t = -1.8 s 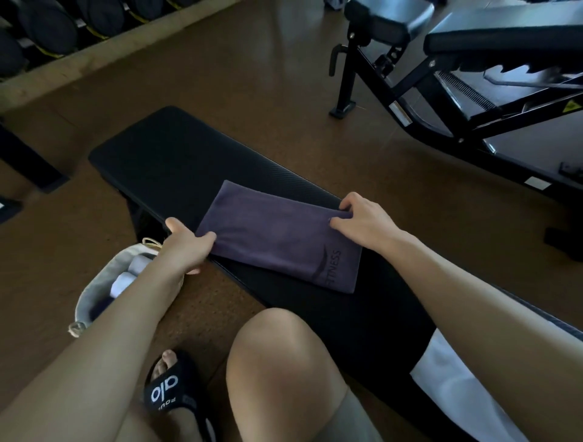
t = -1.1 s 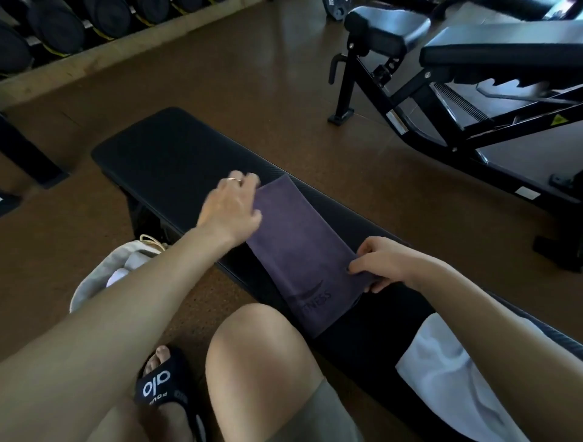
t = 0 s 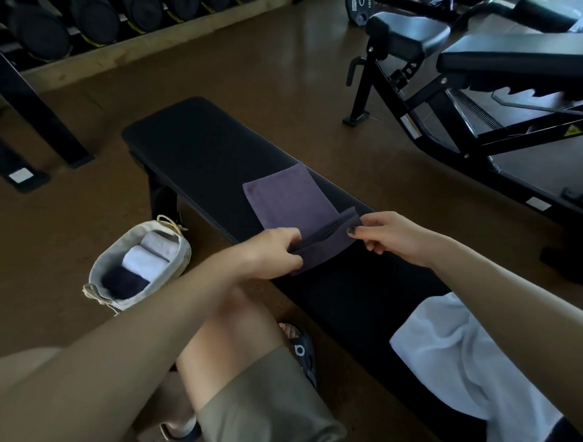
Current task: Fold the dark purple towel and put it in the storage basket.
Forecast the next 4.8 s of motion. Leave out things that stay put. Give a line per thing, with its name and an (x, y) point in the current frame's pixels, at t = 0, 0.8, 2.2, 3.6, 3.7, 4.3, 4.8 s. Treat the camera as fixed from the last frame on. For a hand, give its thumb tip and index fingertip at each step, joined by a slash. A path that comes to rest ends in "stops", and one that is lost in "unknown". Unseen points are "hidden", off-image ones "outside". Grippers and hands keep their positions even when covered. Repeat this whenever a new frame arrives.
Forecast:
dark purple towel: (301, 217) (294, 215) (290, 204) (285, 199) (287, 201) (281, 182) (280, 183)
left hand: (301, 258)/(300, 255) (284, 236)/(279, 239) (274, 219)/(275, 224) (285, 239)/(280, 216) (280, 239)/(278, 215) (250, 176)/(248, 175) (248, 172)/(250, 178)
right hand: (350, 233)/(353, 239) (338, 218)/(343, 226) (327, 196)/(320, 202) (317, 208)/(302, 197) (321, 220)/(301, 194) (304, 176)/(304, 173) (299, 170)/(302, 171)

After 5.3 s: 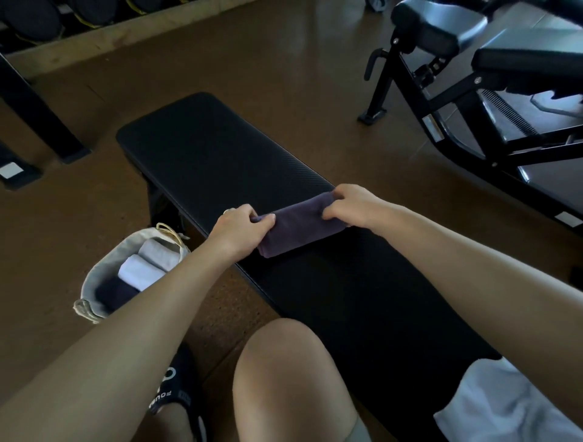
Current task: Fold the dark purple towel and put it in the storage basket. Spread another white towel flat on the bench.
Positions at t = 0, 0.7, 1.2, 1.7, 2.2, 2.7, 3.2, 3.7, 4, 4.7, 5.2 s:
dark purple towel: (301, 224) (213, 262) (106, 247) (141, 252) (152, 253) (157, 264) stops
white towel: (501, 406) (501, 406) (501, 406) (501, 406) (501, 406) (501, 406) (501, 406) (530, 420) (513, 415) (414, 333) (407, 224)
left hand: (273, 212)/(259, 224) (197, 234)/(198, 237) (92, 217)/(82, 216) (131, 236)/(122, 237) (147, 254)/(140, 244) (145, 257)/(148, 236) (264, 211)/(274, 194) (506, 440)/(476, 349) (476, 376)/(470, 361) (443, 284)/(450, 266) (357, 119)/(353, 124)
right hand: (326, 215)/(329, 206) (245, 278)/(246, 268) (134, 265)/(140, 248) (157, 257)/(161, 247) (156, 265)/(171, 261) (149, 260)/(152, 247) (301, 192)/(298, 197) (519, 403)/(510, 387) (506, 364)/(500, 366) (461, 299)/(483, 320) (527, 212)/(530, 216)

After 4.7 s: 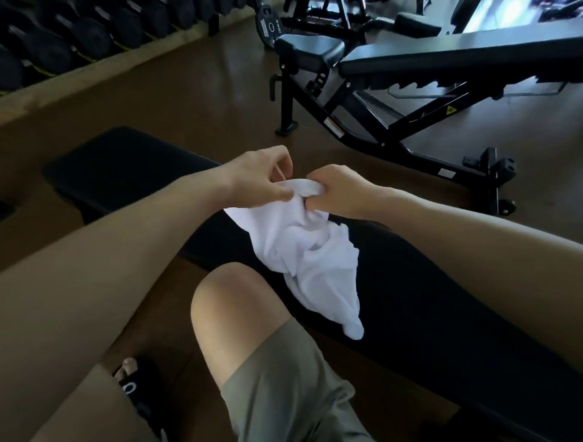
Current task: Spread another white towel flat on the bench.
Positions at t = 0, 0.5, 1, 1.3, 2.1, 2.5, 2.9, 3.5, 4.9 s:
white towel: (305, 246) (258, 162) (248, 209) (258, 224) (267, 220) (259, 226) (261, 234) (253, 238) (253, 238)
left hand: (292, 191)/(293, 179) (200, 97)/(201, 101) (162, 173)/(160, 176) (156, 175)/(168, 171) (161, 218)/(162, 191) (138, 237)/(141, 207) (235, 216)/(226, 191) (306, 310)/(305, 244) (213, 212)/(201, 189)
right hand: (312, 202)/(319, 205) (321, 134)/(318, 134) (292, 259)/(293, 247) (307, 240)/(314, 235) (322, 282)/(328, 275) (304, 304)/(315, 294) (295, 311)/(305, 312) (327, 260)/(330, 232) (210, 184)/(212, 180)

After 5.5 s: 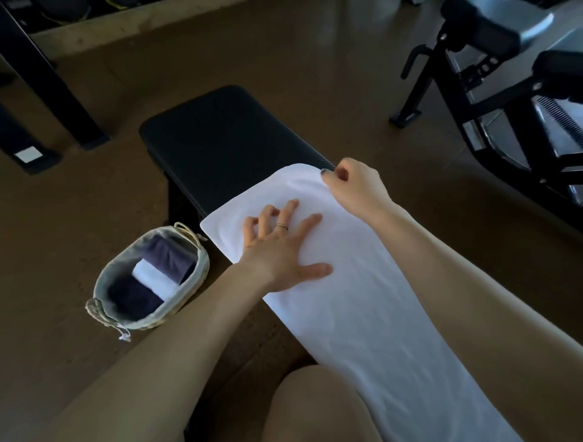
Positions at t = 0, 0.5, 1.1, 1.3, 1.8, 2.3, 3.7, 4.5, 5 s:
white towel: (351, 301) (355, 296) (377, 299) (378, 300) (379, 299) (380, 297) (362, 283) (363, 300) (363, 300)
left hand: (329, 263)/(318, 211) (330, 263)/(319, 212) (331, 264)/(319, 212) (331, 263)/(319, 210) (331, 263)/(320, 206) (331, 262)/(320, 209) (259, 213)/(247, 183) (255, 213)/(242, 182) (391, 322)/(381, 263)
right hand: (330, 169)/(339, 185) (324, 163)/(328, 166) (321, 179)/(306, 163) (329, 164)/(319, 137) (318, 198)/(318, 179) (326, 184)/(330, 185) (334, 154)/(327, 151) (306, 161)/(313, 142) (400, 287)/(400, 248)

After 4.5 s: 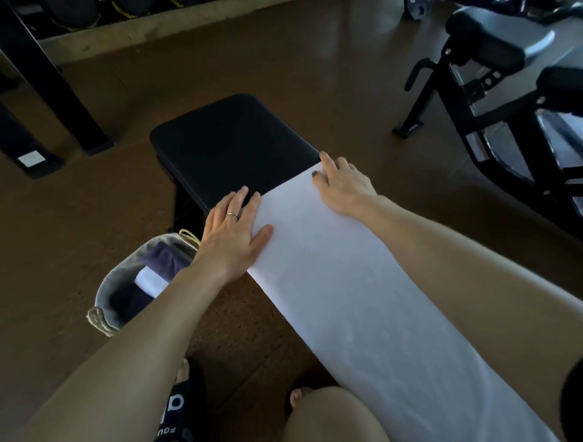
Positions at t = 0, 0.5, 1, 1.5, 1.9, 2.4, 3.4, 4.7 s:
left hand: (268, 222)/(255, 191) (414, 338)/(400, 276) outside/(482, 359) outside outside (453, 410)/(433, 322) (339, 193)/(337, 169) (435, 360)/(423, 304)
right hand: (318, 170)/(325, 151) (421, 301)/(418, 261) (554, 389)/(565, 347) outside outside (466, 364)/(458, 317) (354, 189)/(356, 184) (462, 354)/(461, 311)

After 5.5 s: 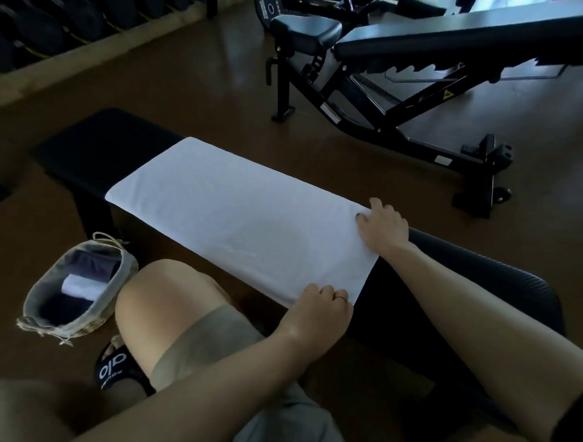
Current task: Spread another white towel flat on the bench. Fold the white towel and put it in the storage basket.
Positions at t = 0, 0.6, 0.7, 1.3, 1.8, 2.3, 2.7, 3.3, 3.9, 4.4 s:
white towel: (251, 221) (241, 212) (232, 206) (215, 191) (214, 200) (208, 187) (189, 181) (204, 195) (193, 189) (195, 190)
left hand: (327, 321)/(332, 308) (299, 244)/(287, 261) (269, 217)/(259, 241) (117, 162)/(136, 172) (107, 173)/(116, 186) (114, 175)/(121, 173) (82, 152)/(92, 153) (99, 178)/(99, 189) (185, 228)/(179, 240) (178, 243)/(183, 239)
right hand: (361, 213)/(372, 201) (355, 185)/(361, 178) (341, 164)/(343, 158) (219, 112)/(221, 113) (203, 122)/(209, 131) (207, 112)/(213, 121) (198, 98)/(201, 105) (198, 127)/(209, 135) (245, 154)/(254, 152) (259, 155)/(266, 162)

